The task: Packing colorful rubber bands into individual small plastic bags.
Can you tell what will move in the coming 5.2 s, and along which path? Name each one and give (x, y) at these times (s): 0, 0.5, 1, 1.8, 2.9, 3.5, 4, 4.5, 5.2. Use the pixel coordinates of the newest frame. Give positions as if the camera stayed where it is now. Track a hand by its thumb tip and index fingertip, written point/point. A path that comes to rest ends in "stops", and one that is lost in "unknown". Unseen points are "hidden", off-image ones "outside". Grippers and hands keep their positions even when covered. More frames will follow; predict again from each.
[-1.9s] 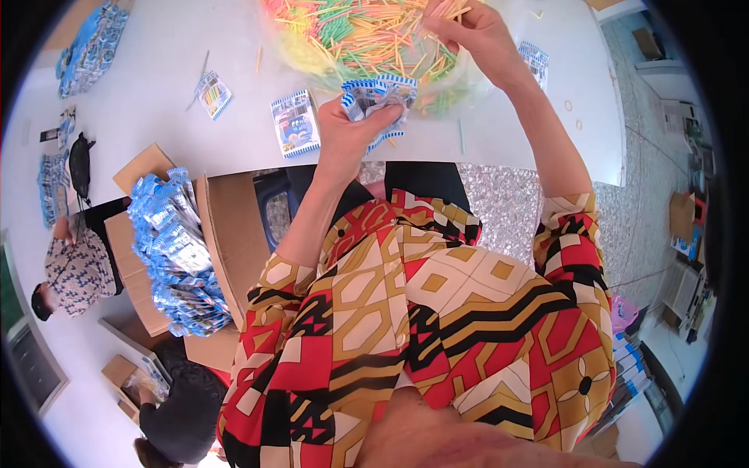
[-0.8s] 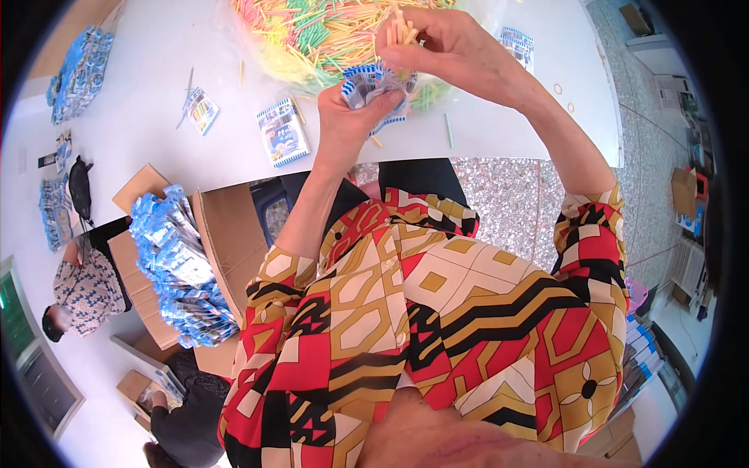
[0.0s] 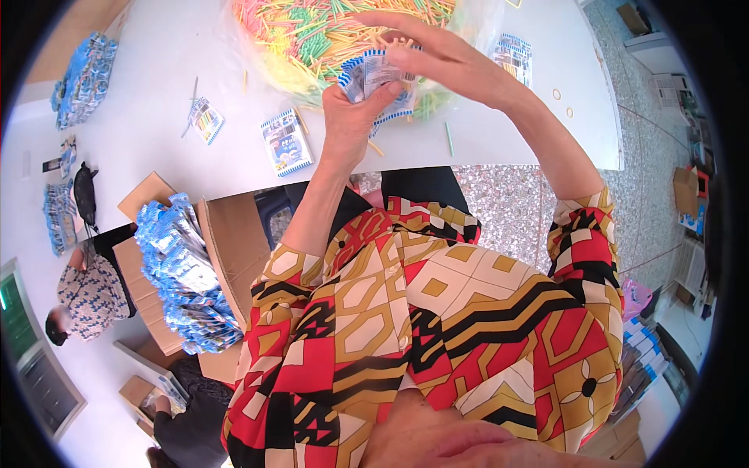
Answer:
stack of blue-and-white plastic bags: (359, 77) (348, 77) (350, 99) (347, 104) (336, 117) (330, 120) (333, 125) (335, 124) (340, 114)
small blue-and-white plastic bag: (393, 82) (390, 77) (482, 74) (505, 86) stops
bunch of colorful sticks: hidden hidden hidden hidden hidden hidden (386, 23) (394, 32) (405, 21)
left hand: (397, 86)/(393, 73) (387, 79)/(379, 64) (356, 81)/(374, 79) (375, 108)/(372, 100) (366, 122)/(360, 113) (361, 124)/(357, 115) (367, 131)/(364, 115) (367, 129)/(362, 112) (372, 121)/(367, 110)
right hand: (392, 46)/(364, 18) (413, 46)/(398, 33) (508, 62)/(501, 53) (379, 110)/(372, 83) (385, 22)/(376, 14) (357, 21)/(356, 18) (388, 21)/(379, 8) (383, 43)/(384, 35) (400, 47)/(391, 42)

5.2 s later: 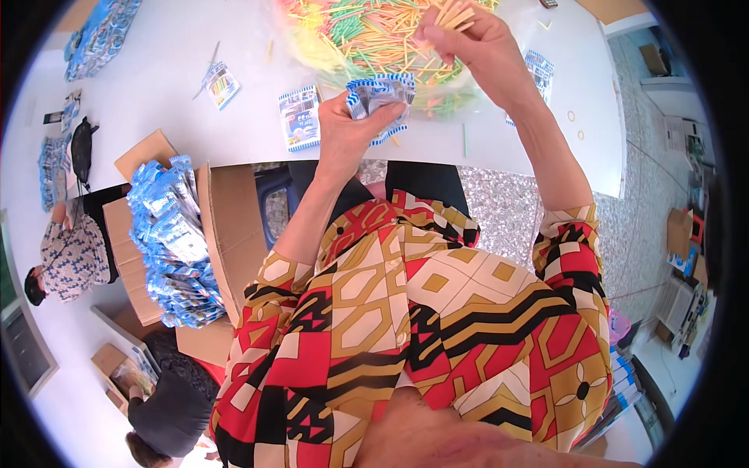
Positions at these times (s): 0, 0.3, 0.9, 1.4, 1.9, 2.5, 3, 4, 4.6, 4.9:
stack of blue-and-white plastic bags: (367, 97) (366, 93) (380, 78) (356, 98) (369, 86) (379, 89) (385, 76) (387, 62) (379, 70) (379, 83)
small blue-and-white plastic bag: (396, 97) (391, 91) (406, 68) (399, 93) (404, 84) (408, 94) (418, 83) (440, 60) (508, 58) (533, 100)
bunch of colorful sticks: (448, 20) (443, 60) (429, 68) (436, 79) (462, 44) (438, 53) (429, 52) (411, 44) hidden hidden
left hand: (398, 109)/(395, 97) (393, 100)/(388, 90) (396, 87)/(390, 78) (381, 108)/(373, 86) (388, 96)/(389, 87) (402, 99)/(402, 90) (414, 83)/(412, 76) (420, 75)/(414, 61) (404, 73)/(405, 65) (396, 77)/(399, 69)
right hand: (439, 43)/(430, 37) (425, 78)/(412, 64) (419, 74)/(411, 60) (417, 90)/(414, 82) (443, 58)/(441, 57) (420, 68)/(418, 62) (427, 55)/(419, 47) (443, 55)/(433, 42) (498, 67)/(497, 64) (534, 92)/(534, 92)

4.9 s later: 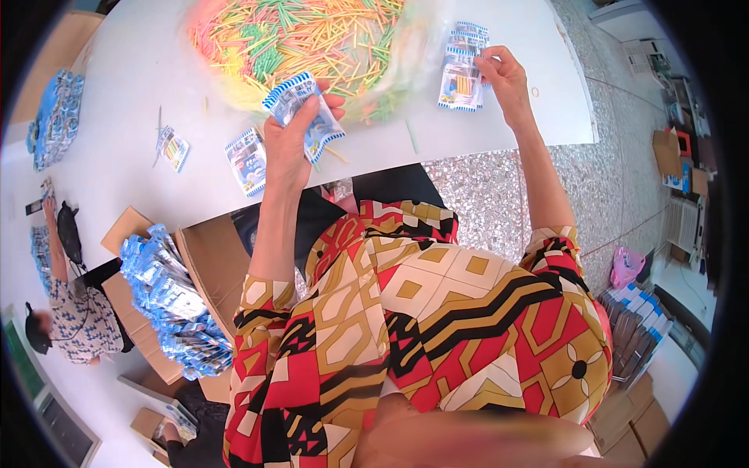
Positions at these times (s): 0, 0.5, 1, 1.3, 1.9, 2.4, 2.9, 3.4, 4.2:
stack of blue-and-white plastic bags: (302, 110) (311, 108) (290, 120) (287, 128) (285, 135) (283, 153) (286, 152) (291, 150) (278, 147)
small blue-and-white plastic bag: (462, 84) (440, 113) stops
small blue-and-white plastic bag: hidden hidden (324, 123) (324, 119) (310, 124) (313, 135) (318, 134) (323, 133) (312, 129)
left hand: (316, 99)/(320, 87) (331, 106)/(329, 97) (323, 118)/(323, 107) (320, 129)/(318, 114) (319, 132)/(312, 120) (312, 148)/(305, 136) (314, 148)/(306, 135) (321, 149)/(315, 136) (312, 145)/(304, 130)
right hand: (476, 61)/(476, 61) (451, 54)/(452, 39) (333, 100)/(339, 92) (334, 102)/(333, 89) (332, 124)/(317, 110) (331, 94)/(327, 86) outside outside (366, 3)/(367, 3)

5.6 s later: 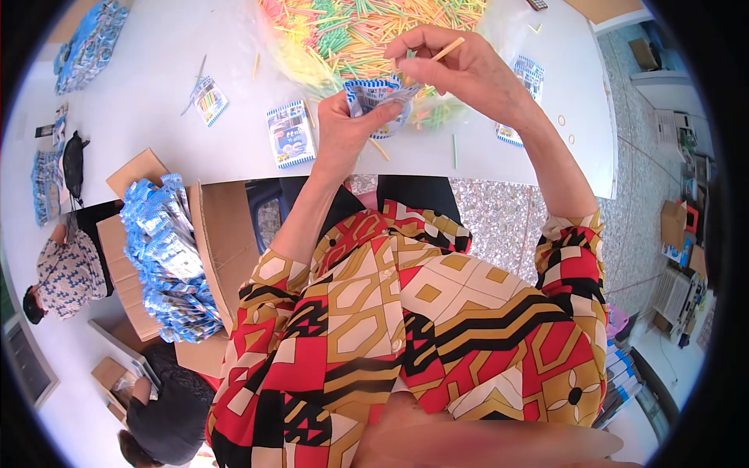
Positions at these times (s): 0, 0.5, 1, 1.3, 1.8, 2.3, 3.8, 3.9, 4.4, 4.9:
stack of blue-and-white plastic bags: (366, 98) (366, 97) (336, 92) (334, 97) (338, 96) (354, 95) (350, 95) (355, 95) (362, 110) (374, 114)
small blue-and-white plastic bag: (397, 104) (400, 109) (379, 106) (377, 108) (374, 105) (391, 112) (434, 91) (445, 92) (505, 108) (511, 121)
bunch of colorful sticks: (412, 66) (404, 78) (379, 62) (376, 66) (380, 66) (393, 74) hidden hidden hidden hidden
left hand: (395, 108)/(392, 95) (397, 108)/(393, 94) (368, 100)/(364, 86) (368, 104)/(361, 89) (372, 107)/(365, 89) (383, 106)/(380, 90) (389, 101)/(385, 83) (387, 100)/(384, 84) (377, 99)/(388, 94) (394, 109)/(394, 106)
right hand: (404, 66)/(391, 63) (414, 33)/(381, 34) (424, 26)/(415, 21) (427, 52)/(437, 44) (435, 54)/(435, 47) (437, 20)/(442, 12) (444, 75)/(434, 64) (451, 73)/(443, 62) (514, 96)/(508, 91) (488, 91)/(490, 76)

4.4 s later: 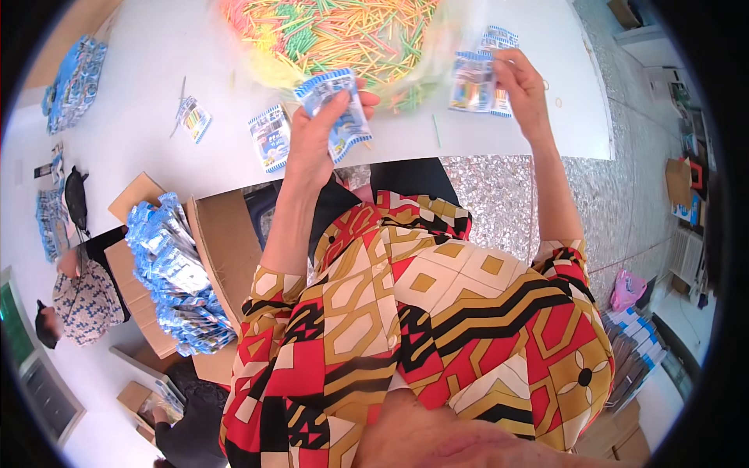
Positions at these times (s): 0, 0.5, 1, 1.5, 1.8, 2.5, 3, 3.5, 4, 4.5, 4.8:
stack of blue-and-white plastic bags: (334, 108) (346, 109) (342, 114) (326, 110) (324, 118) (303, 110) (282, 105) (309, 109) (300, 117) stops
small blue-and-white plastic bag: hidden hidden (360, 120) (348, 113) (345, 121) (346, 96) (325, 85) (342, 94) (334, 106) (332, 122) (330, 115)
left hand: (346, 94)/(359, 87) (365, 102)/(367, 97) (370, 118)/(367, 107) (357, 119)/(349, 103) (356, 125)/(347, 108) (339, 111)/(327, 96) (319, 102)/(305, 88) (343, 115)/(338, 100) (339, 118)/(327, 105) (340, 124)/(328, 106) (337, 117)/(326, 99)
right hand: (494, 69)/(487, 64) (465, 68)/(464, 52) (372, 103)/(374, 96) (369, 114)/(359, 87) (362, 119)/(346, 99) outside (338, 24)/(334, 25) (344, 82)/(341, 66) (349, 98)/(325, 75) (353, 122)/(345, 110) (349, 111)/(340, 103)

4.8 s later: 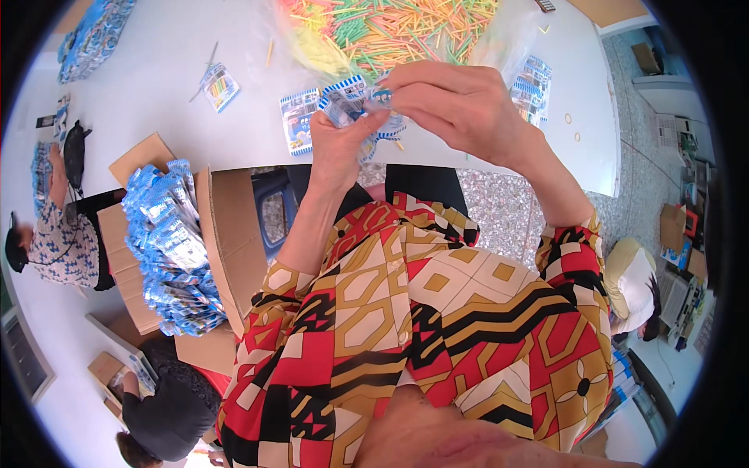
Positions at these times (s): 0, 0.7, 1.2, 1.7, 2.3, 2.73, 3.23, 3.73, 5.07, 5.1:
stack of blue-and-white plastic bags: (344, 103) (347, 106) (335, 109) (340, 111) (349, 104) (364, 102) (364, 102) (373, 103) stops
small blue-and-white plastic bag: (383, 109) (384, 88) (373, 89) (379, 93) (391, 85) (403, 95) (398, 103) (417, 106) (521, 113) (521, 113)
bunch of colorful sticks: hidden hidden hidden hidden (453, 39) (449, 42) (408, 64) (403, 74) hidden hidden
left hand: (384, 113)/(375, 93) (383, 113)/(375, 89) (376, 113)/(363, 86) (376, 118)/(359, 86) (387, 110)/(378, 86) (394, 113)/(388, 97) (397, 113)/(392, 100) (409, 119)/(404, 96) (396, 109)/(391, 96) (395, 110)/(391, 97)
right hand: (406, 107)/(403, 98) (432, 28)/(417, 23) outside outside (447, 40)/(448, 38) (438, 49)/(423, 37) (412, 77)/(394, 60) (436, 78)/(422, 63) (404, 120)/(406, 89) (401, 119)/(404, 89)

